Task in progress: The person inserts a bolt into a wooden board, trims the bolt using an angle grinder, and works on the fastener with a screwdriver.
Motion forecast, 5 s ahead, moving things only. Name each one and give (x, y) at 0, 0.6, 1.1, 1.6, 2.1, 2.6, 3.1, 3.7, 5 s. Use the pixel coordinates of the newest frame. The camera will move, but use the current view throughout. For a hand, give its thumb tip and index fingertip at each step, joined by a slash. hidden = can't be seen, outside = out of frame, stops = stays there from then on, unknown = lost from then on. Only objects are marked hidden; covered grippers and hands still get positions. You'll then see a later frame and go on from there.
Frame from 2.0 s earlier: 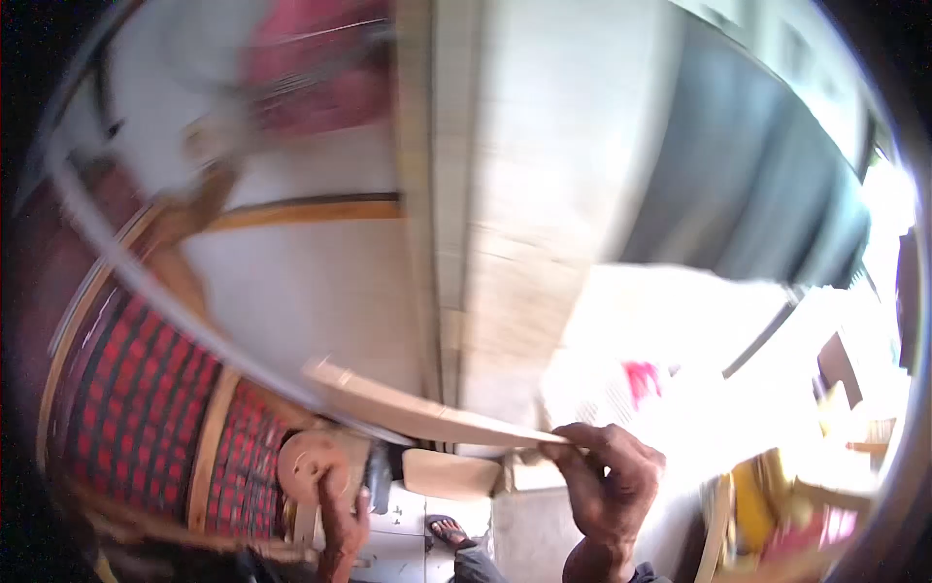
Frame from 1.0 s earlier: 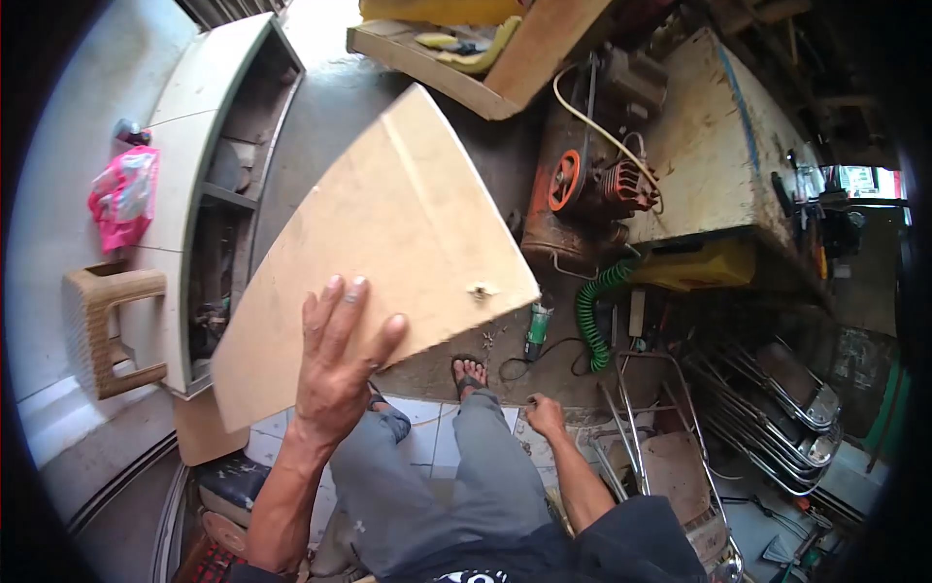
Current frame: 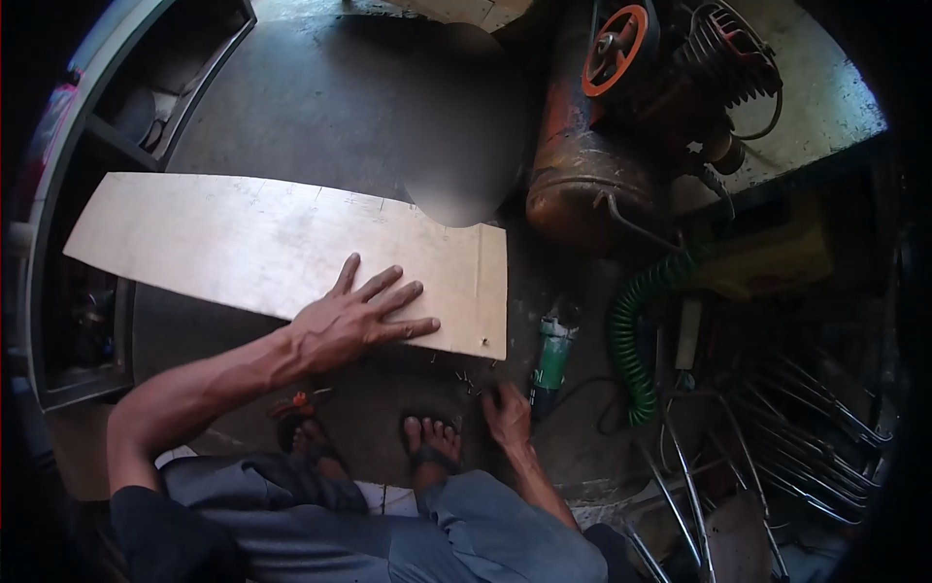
tapered plywood board: (299, 255) (259, 230) (254, 233) (226, 219) (217, 213) (214, 209) (208, 209) (201, 199) (224, 211)
left hand: (374, 330)/(437, 324) (389, 335)/(429, 325) (391, 336)/(430, 328) (385, 355)/(415, 342) (393, 357)/(410, 342) (398, 357)/(412, 342) (401, 360)/(424, 346) (403, 361)/(427, 348) (395, 372)/(424, 360)
right hand: (487, 396)/(494, 388) (480, 404)/(484, 386) (468, 413)/(472, 404) (473, 374)/(471, 362) (472, 372)/(471, 356) (468, 368)/(475, 361) (481, 371)/(481, 360) (483, 371)/(489, 364) (485, 393)/(479, 371)

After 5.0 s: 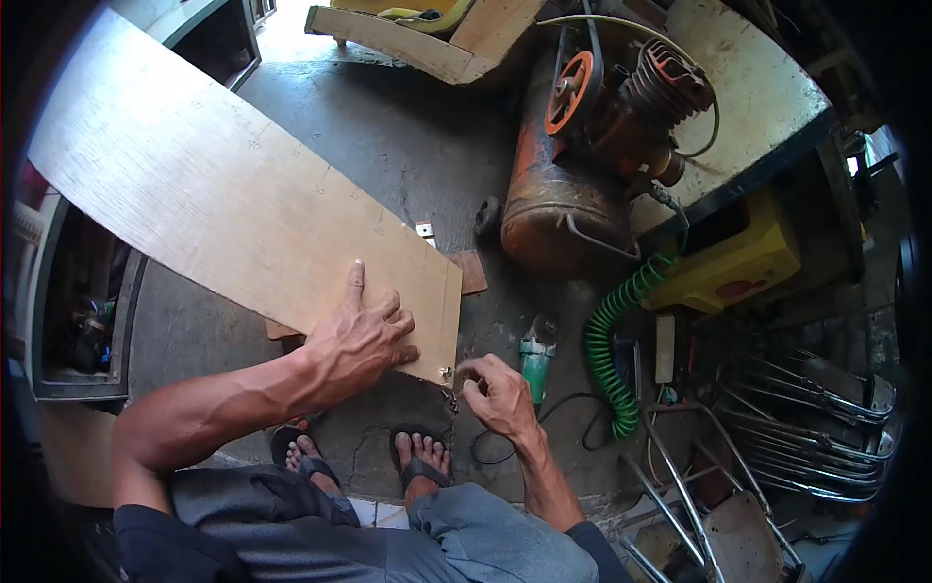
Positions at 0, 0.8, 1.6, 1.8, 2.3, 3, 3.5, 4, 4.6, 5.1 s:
tapered plywood board: (248, 211) (237, 207) (366, 289) (304, 317) (298, 356) (329, 286) (325, 293) (325, 293) (325, 293) (328, 286)
green angle grinder: (534, 370) (534, 370) (535, 369) (533, 374) (545, 425) (553, 445) (549, 433) (579, 416) (571, 427) (566, 427)
small metal bolt: (446, 373) (446, 373) (460, 215) (427, 180) (472, 293) (471, 339) (474, 340) stops
left hand: (384, 359)/(409, 353) (388, 352)/(410, 346) (328, 334)/(394, 258) (288, 315)/(345, 239) (331, 327)/(344, 306) (416, 297)/(435, 265) (491, 458)/(507, 439) (516, 489)/(549, 435) (498, 490)/(534, 439) (233, 254)/(243, 257)
right hand: (464, 386)/(459, 367) (481, 373)/(464, 354) (515, 377)/(547, 363) (517, 378)/(529, 369) (547, 421)/(544, 403) (554, 454)/(555, 426) (548, 440)/(545, 414) (597, 416)/(576, 385) (590, 423)/(571, 405) (565, 429)/(559, 410)

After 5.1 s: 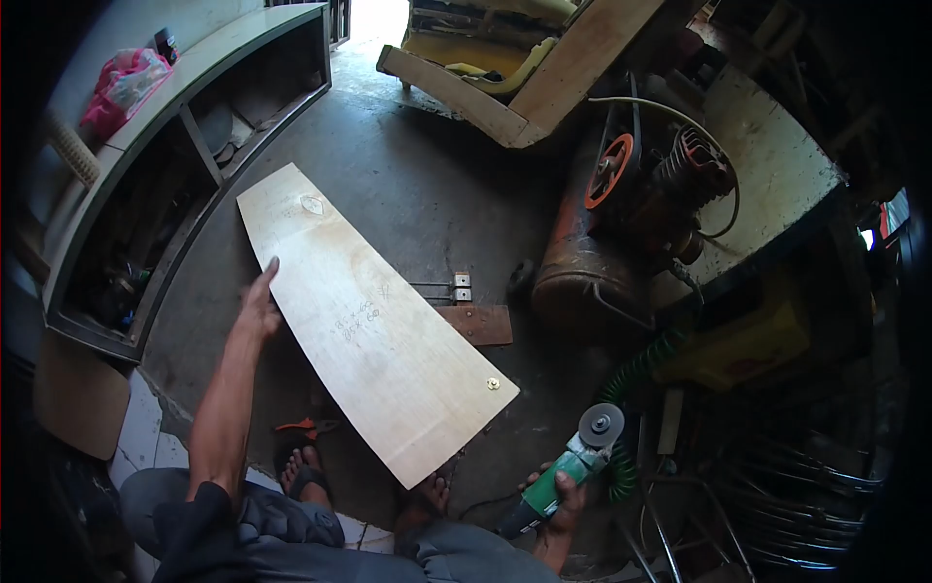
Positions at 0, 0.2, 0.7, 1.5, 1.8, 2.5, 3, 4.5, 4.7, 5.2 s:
tapered plywood board: (361, 313) (352, 301) (345, 132) (364, 109) (363, 197) (363, 259) (394, 234) (402, 258) stops
green angle grinder: (562, 475) (556, 471) (511, 443) (499, 402) (537, 421) (550, 415) (547, 390) (543, 383) stops
small metal bolt: (492, 383) (486, 393) hidden hidden (500, 349) (495, 349) (505, 350) (513, 358) stops
left hand: (282, 262)/(288, 268) (296, 246)/(289, 229) (361, 204)/(309, 157) (379, 223)/(335, 152) (316, 185)/(301, 153) (313, 229)/(308, 213) (350, 198)/(347, 183) (359, 221)/(350, 208) stops
right hand: (560, 476)/(558, 460) (549, 471)/(551, 455) (500, 440)/(519, 418) (485, 399)/(509, 390) (516, 432)/(558, 415) (530, 422)/(574, 403) (532, 405)/(574, 382) (534, 401)/(566, 371) stops

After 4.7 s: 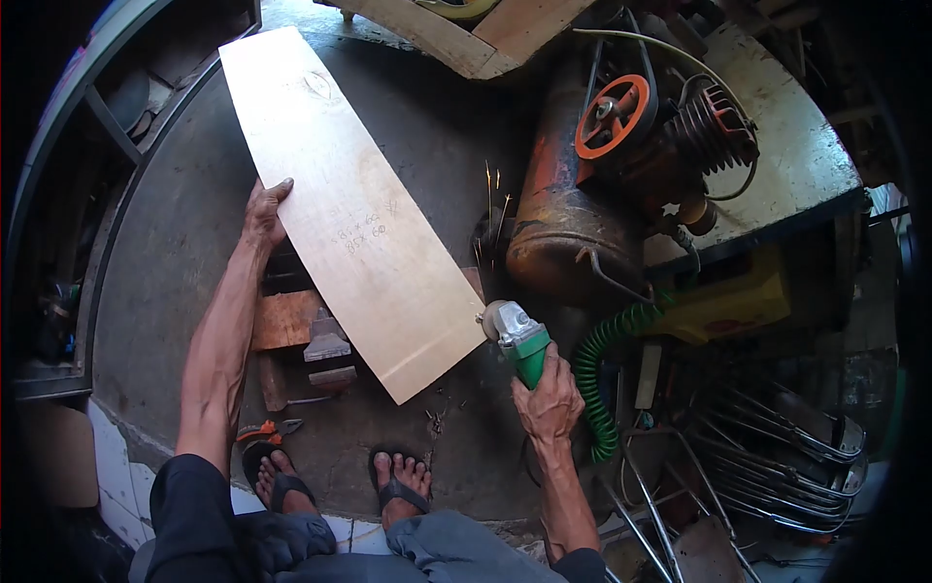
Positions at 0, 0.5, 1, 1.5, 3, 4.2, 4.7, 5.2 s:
tapered plywood board: (347, 213) (347, 215) (348, 218) (350, 219) (350, 224) (352, 228) (353, 230) (361, 231)
green angle grinder: (527, 356) (528, 355) (528, 355) (528, 354) (530, 354) (529, 345) (552, 413) (543, 456)
left hand: (293, 179)/(284, 163) (292, 180)/(284, 167) (291, 182)/(284, 169) (293, 183)/(285, 170) (294, 187)/(286, 171) (295, 188)/(288, 175) (296, 188)/(292, 178) (487, 474)/(516, 448)
right hand: (519, 379)/(552, 344) (523, 380)/(555, 341) (520, 378)/(553, 341) (523, 378)/(553, 341) (524, 378)/(555, 338) (523, 370)/(555, 331) (532, 423)/(577, 399) (552, 451)/(533, 446)

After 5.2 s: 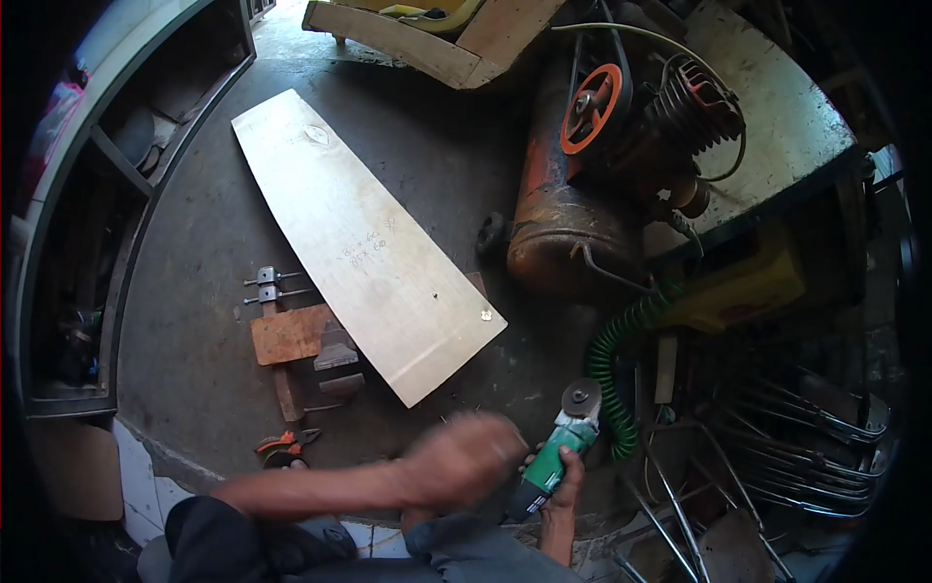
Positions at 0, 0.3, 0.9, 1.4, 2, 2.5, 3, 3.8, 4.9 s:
tapered plywood board: (360, 243) (360, 243) (360, 243) (360, 243) (356, 232) (375, 233) (392, 220) (374, 336) (280, 292)
green angle grinder: (553, 455) (562, 440) (530, 437) (535, 434) (522, 410) (527, 411) (527, 411) (532, 403) (536, 404)
small metal bolt: (486, 313) (486, 313) (486, 313) (486, 313) (489, 305) (486, 313) (520, 285) hidden hidden
left hand: (490, 473)/(516, 445) (500, 516)/(536, 500) (496, 452)/(489, 442) (477, 473)/(474, 461) (431, 378)/(436, 343) (415, 388)/(428, 361) (422, 338)/(444, 319) (481, 360)/(482, 321) (536, 314)/(516, 289)
right hand: (562, 449)/(543, 446) (578, 435)/(549, 429) (548, 429)/(521, 423) (546, 430)/(522, 420) (545, 395)/(523, 385) (550, 399)/(525, 391) (538, 397)/(523, 398) (533, 390)/(544, 390) (596, 475)/(601, 470)

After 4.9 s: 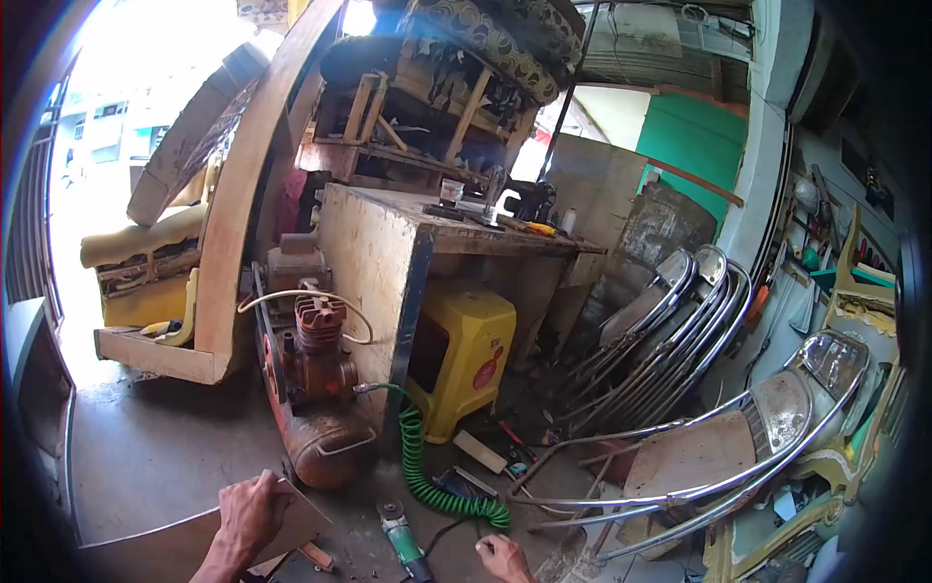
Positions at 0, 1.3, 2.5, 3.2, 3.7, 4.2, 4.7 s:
tapered plywood board: (197, 547) (220, 538) (210, 542) (187, 549) (193, 548) hidden hidden
yellow-handled screwdriver: (536, 227) (541, 233) (486, 324) (207, 528) (223, 531) (218, 539) (224, 543)
left hand: (289, 497)/(272, 492) (262, 444)/(244, 457) (264, 466)/(245, 470) (287, 565)/(272, 523) (287, 566)/(272, 523) unknown
right hand: (474, 546)/(478, 541) (551, 243)/(550, 244) (520, 314)/(533, 289) (284, 500)/(278, 484) (282, 504)/(276, 488) (280, 519)/(264, 510) (294, 518)/(271, 510)

